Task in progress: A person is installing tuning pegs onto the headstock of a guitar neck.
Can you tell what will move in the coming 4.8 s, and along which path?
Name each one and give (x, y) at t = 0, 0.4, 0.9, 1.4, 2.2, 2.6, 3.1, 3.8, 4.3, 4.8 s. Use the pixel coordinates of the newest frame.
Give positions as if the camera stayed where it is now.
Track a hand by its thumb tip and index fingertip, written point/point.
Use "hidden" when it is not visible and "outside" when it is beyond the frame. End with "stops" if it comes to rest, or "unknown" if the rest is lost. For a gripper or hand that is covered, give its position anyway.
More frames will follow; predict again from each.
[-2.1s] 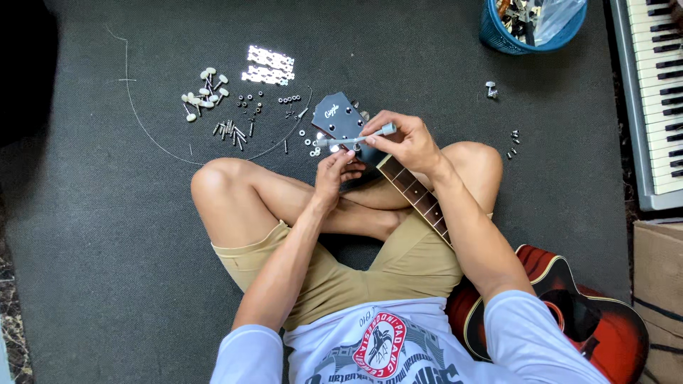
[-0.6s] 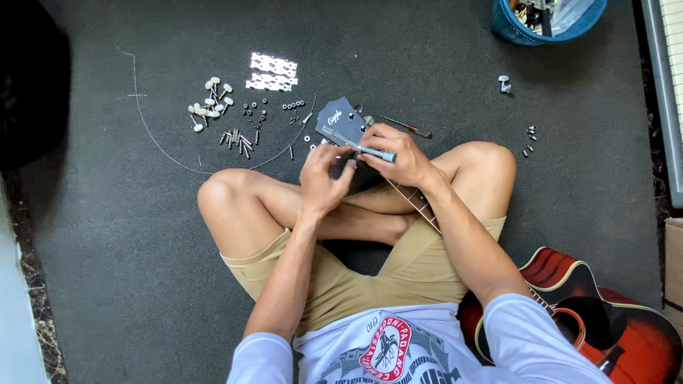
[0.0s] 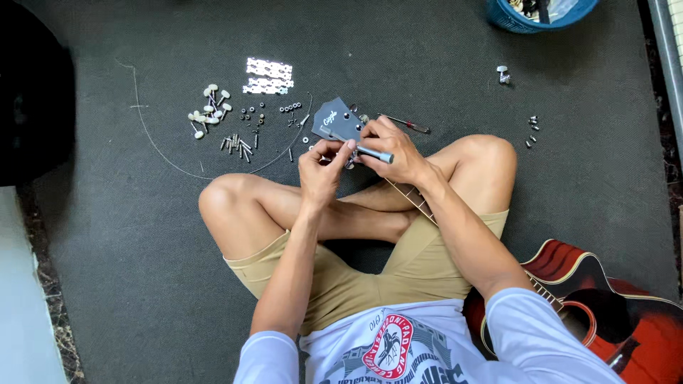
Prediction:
left hand: (352, 144)/(349, 149) (356, 140)/(353, 142) (335, 189)/(337, 149) (349, 157)/(344, 144) (334, 136)/(357, 146) (343, 125)/(356, 148) (385, 179)/(336, 142) (360, 178)/(349, 133) (339, 178)/(356, 134) (346, 167)/(352, 134)

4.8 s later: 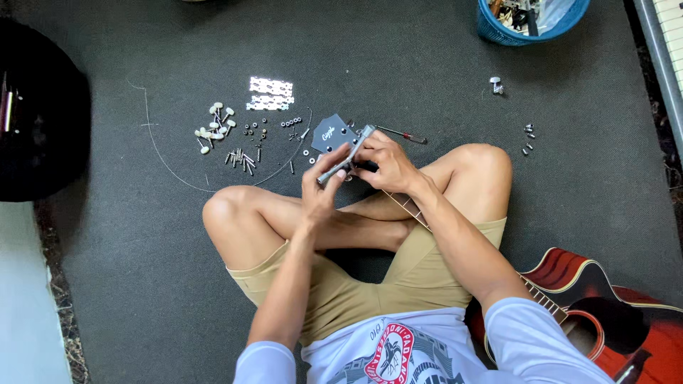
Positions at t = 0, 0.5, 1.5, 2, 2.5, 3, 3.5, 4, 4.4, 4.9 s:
left hand: (342, 176)/(347, 145) (327, 167)/(344, 152) (344, 151)/(336, 153) (387, 168)/(321, 139) (355, 177)/(335, 145) (332, 140)/(342, 133) (367, 163)/(336, 148) (357, 170)/(339, 146) (341, 163)/(348, 148) (337, 168)/(319, 159)

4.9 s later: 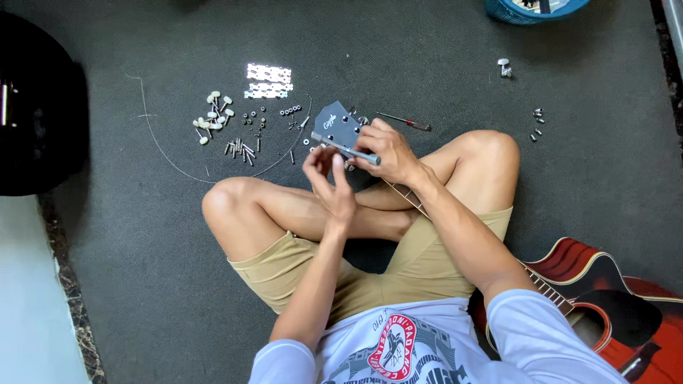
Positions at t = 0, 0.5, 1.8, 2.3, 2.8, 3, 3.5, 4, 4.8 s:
silver three-way socket wrench: (346, 149) (351, 146) (345, 151) (348, 151) (334, 152) (337, 143) (342, 144) (365, 148) (361, 142)
red sunburst acoustic guitar: (428, 214) (429, 215) (429, 216) (431, 218) (446, 221) (447, 222) (450, 224) stops
left hand: (337, 158)/(319, 149) (350, 153)/(350, 148) (342, 153)/(345, 158) (352, 156)/(351, 151) (357, 155)/(350, 151) (357, 156)/(351, 150) (365, 156)/(356, 146) (368, 155)/(359, 147) (360, 149)/(353, 146)
right hand: (348, 158)/(361, 154) (353, 163)/(360, 157) (349, 160)/(359, 158) (350, 161)/(363, 159) (353, 151)/(323, 148) (359, 159)/(337, 159) (361, 160)/(349, 160) (366, 157)/(361, 156) (368, 146)/(363, 146)

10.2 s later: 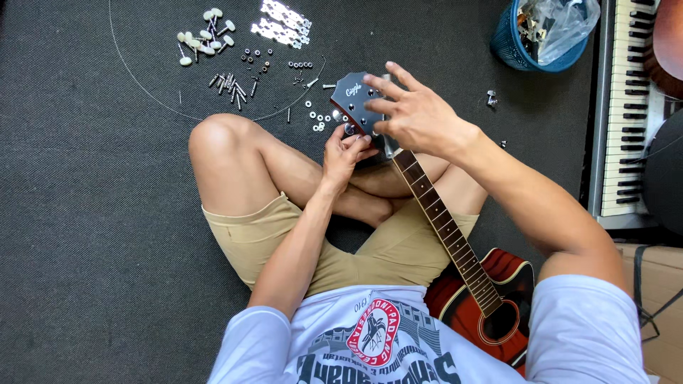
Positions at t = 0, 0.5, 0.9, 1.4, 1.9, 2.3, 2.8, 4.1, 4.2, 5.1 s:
right hand: (383, 126)/(383, 131) (380, 128)/(386, 130) (384, 132)/(384, 129) (384, 131)/(386, 125) (380, 133)/(387, 124) (386, 119)/(396, 114) (385, 122)/(395, 126) (385, 123)/(390, 130) stops

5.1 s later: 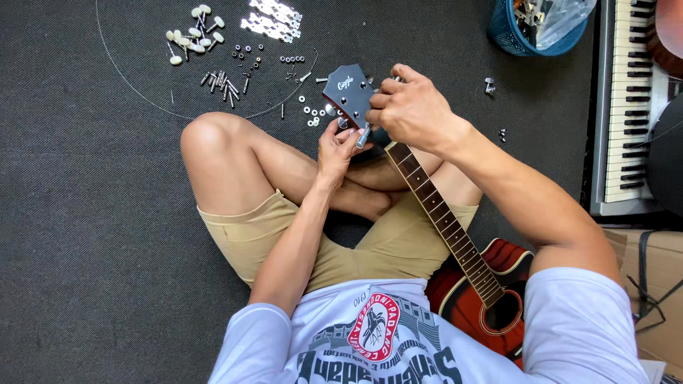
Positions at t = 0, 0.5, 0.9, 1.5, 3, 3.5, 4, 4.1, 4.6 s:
right hand: (368, 115)/(383, 121) (368, 116)/(385, 122) (369, 118)/(385, 123) (379, 118)/(383, 121) (381, 117)/(381, 118) (384, 118)/(380, 117) (370, 119)/(385, 122) (370, 120)/(386, 119) (373, 114)/(383, 123)

